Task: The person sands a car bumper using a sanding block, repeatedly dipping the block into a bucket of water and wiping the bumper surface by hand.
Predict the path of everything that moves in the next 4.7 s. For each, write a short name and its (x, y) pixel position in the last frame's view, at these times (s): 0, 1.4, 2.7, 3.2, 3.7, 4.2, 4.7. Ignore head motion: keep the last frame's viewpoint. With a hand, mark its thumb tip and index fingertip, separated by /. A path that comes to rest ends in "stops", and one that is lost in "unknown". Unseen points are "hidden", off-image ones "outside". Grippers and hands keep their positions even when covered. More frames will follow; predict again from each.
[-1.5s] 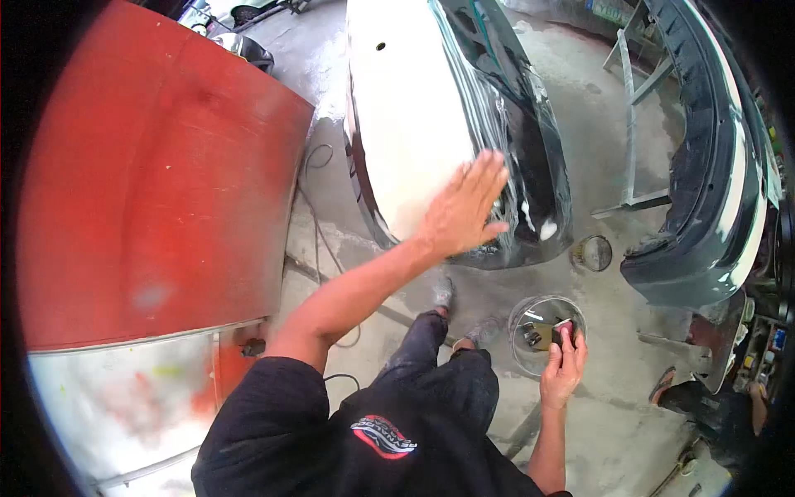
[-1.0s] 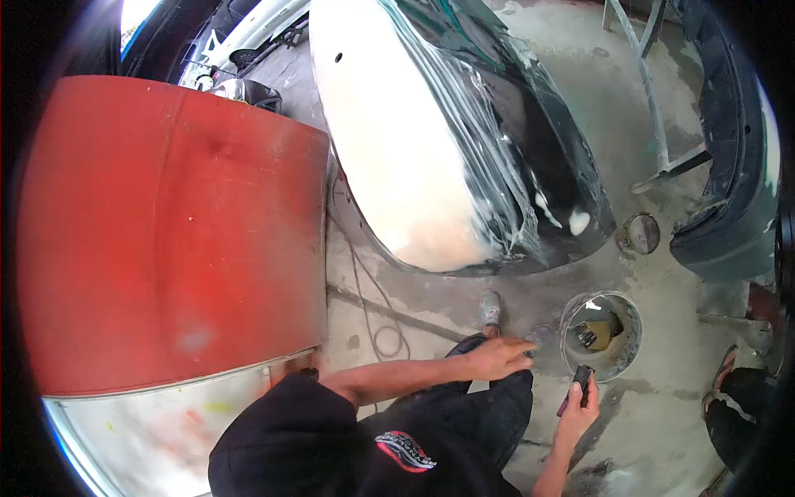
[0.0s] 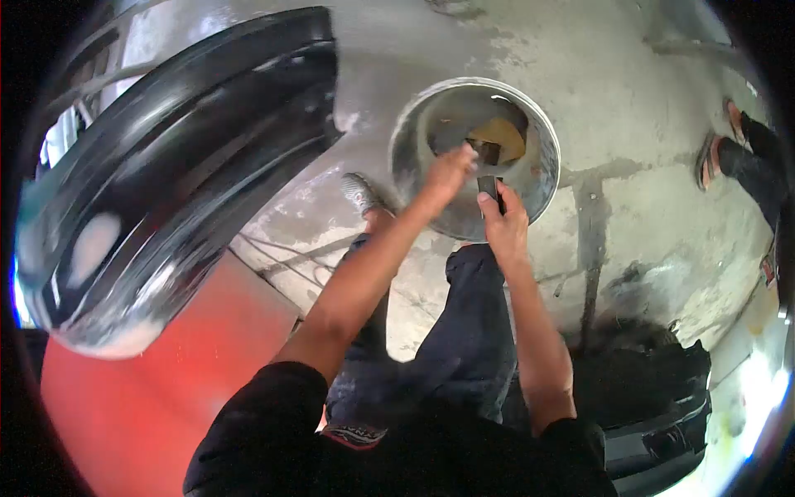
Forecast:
red and black sanding block: (489, 193) (198, 430) (153, 452) (66, 387) (75, 361) hidden hidden
left hand: (467, 149)/(474, 155) (85, 354)/(47, 331) (114, 382)/(81, 355) unknown
right hand: (481, 200)/(489, 185) (192, 438)/(172, 394) (161, 458)/(130, 428) (85, 394)/(66, 389) (89, 364)/(73, 367) unknown

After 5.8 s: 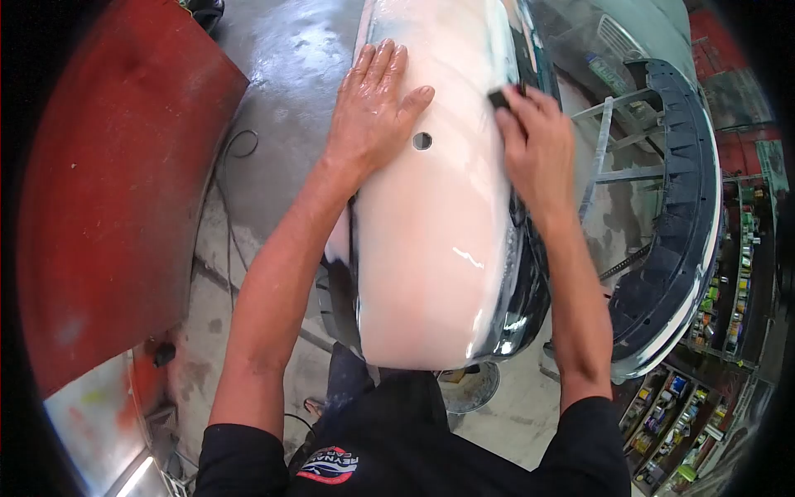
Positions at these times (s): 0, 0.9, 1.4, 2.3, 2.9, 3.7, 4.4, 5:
red and black sanding block: (507, 99) (504, 80) (507, 104) (506, 90) (506, 175) (512, 93) (506, 140) (510, 86)
right hand: (504, 120)/(504, 98) (504, 103)/(504, 83) (506, 125)/(504, 101) (505, 113)/(504, 91) (508, 189)/(500, 159) (512, 124)/(511, 100) (507, 155)/(504, 130) (509, 108)/(509, 90)

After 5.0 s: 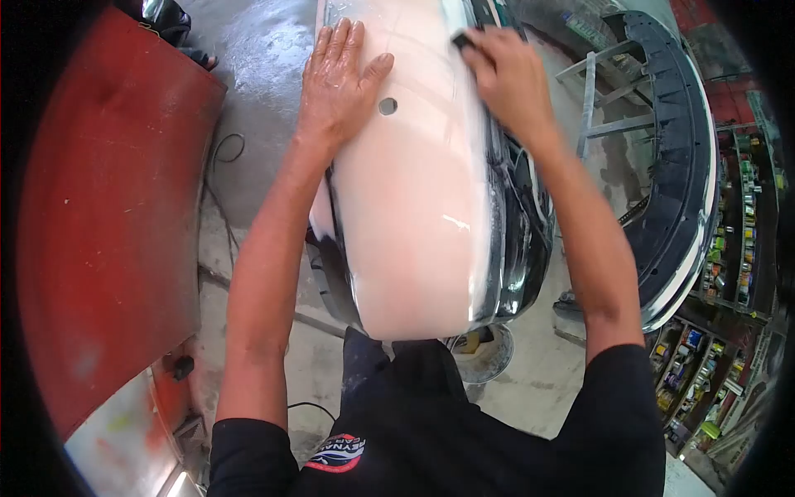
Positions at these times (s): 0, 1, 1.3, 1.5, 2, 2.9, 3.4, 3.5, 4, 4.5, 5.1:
red and black sanding block: (467, 41) outside (482, 190) (513, 271) (565, 301) (475, 298) (475, 296) (469, 327) (475, 311) (476, 311) (475, 176)
left hand: (388, 59)/(356, 23) (387, 60)/(354, 26) (406, 66)/(395, 21) (459, 28)/(452, 2) (502, 312)/(512, 240) (386, 87)/(371, 52) (380, 95)/(383, 78) (381, 93)/(383, 75) (380, 84)/(372, 53) (396, 87)/(372, 44) (394, 87)/(372, 47)
right hand: (469, 62)/(467, 45) (456, 13)/(456, 1) (485, 218)/(474, 189) (504, 296)/(508, 271) (552, 319)/(565, 297) (476, 310)/(470, 295) (461, 304)/(472, 285) (455, 330)/(466, 317) (460, 314)/(471, 299) (464, 317)/(471, 300) (471, 195)/(474, 165)

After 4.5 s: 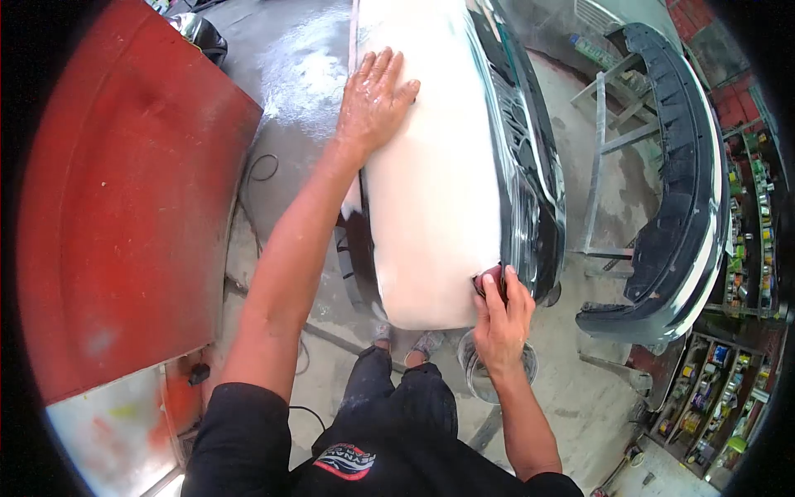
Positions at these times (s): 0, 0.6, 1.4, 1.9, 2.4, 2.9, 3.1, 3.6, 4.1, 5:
red and black sanding block: (492, 282) (481, 148) (463, 89) (462, 79) (478, 90) (474, 88) (462, 48) (456, 28) (449, 8) (467, 79)
right hand: (480, 291)/(486, 268) (479, 166)/(480, 139) (470, 106)/(456, 84) (466, 92)/(458, 74) (480, 103)/(474, 82) (476, 97)/(470, 79) (467, 62)/(461, 47) (460, 38)/(458, 26) (451, 17)/(450, 8) (473, 85)/(459, 62)

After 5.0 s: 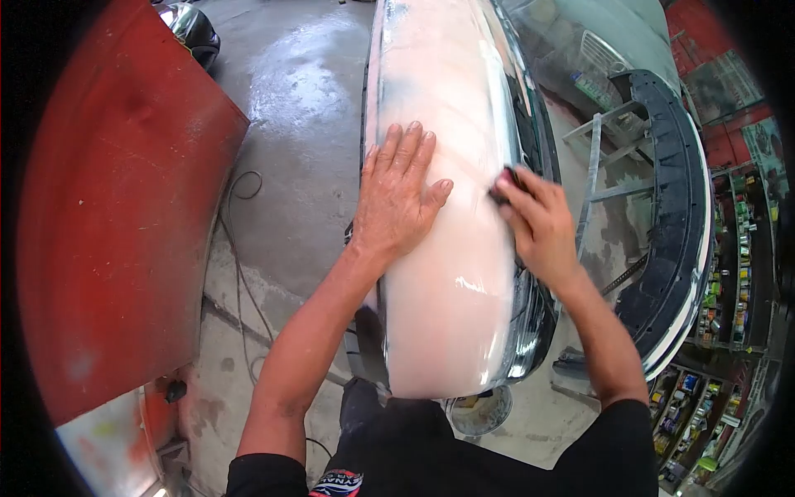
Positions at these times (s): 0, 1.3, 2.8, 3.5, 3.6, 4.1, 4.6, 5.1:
red and black sanding block: (504, 185) (495, 349) (499, 335) (507, 193) (507, 167) (504, 196) (504, 206) (508, 226)
right hand: (509, 190)/(500, 164) (486, 350)/(492, 337) (488, 343)/(497, 324) (505, 218)/(508, 198) (505, 197)/(508, 177) (504, 198)/(506, 176) (503, 212)/(505, 189) (505, 246)/(506, 220)

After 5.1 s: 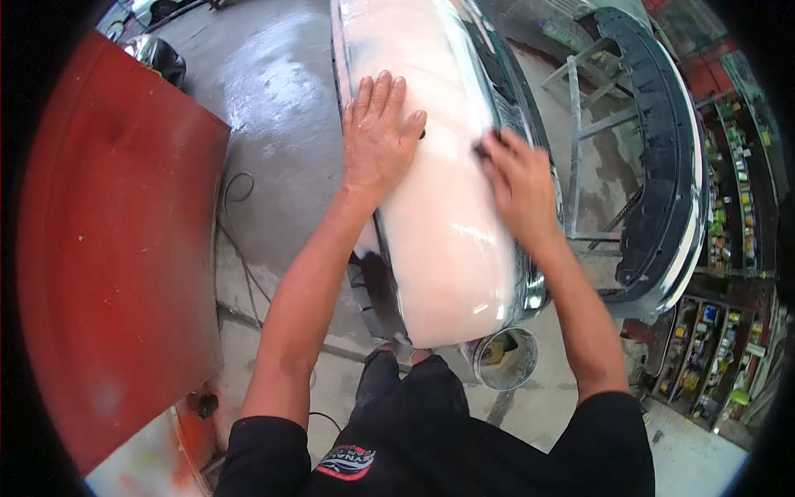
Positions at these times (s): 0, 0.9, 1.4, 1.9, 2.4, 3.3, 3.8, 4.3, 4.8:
red and black sanding block: (488, 144) (557, 349) (552, 339) (511, 319) (495, 150) (484, 99) (461, 45) (444, 5) (443, 1)
left hand: (418, 116)/(399, 81) (535, 247)/(535, 186) (500, 340)/(524, 295) (447, 58)/(431, 31) (432, 43)/(419, 21) (422, 45)/(417, 22) (424, 41)/(419, 19) stops
right hand: (490, 164)/(485, 138) (548, 365)/(557, 348) (541, 354)/(549, 338) (499, 336)/(507, 318) (490, 184)/(494, 154) (495, 126)/(481, 103) (472, 68)/(461, 47) (448, 15)/(447, 5) (448, 14)/(445, 4)

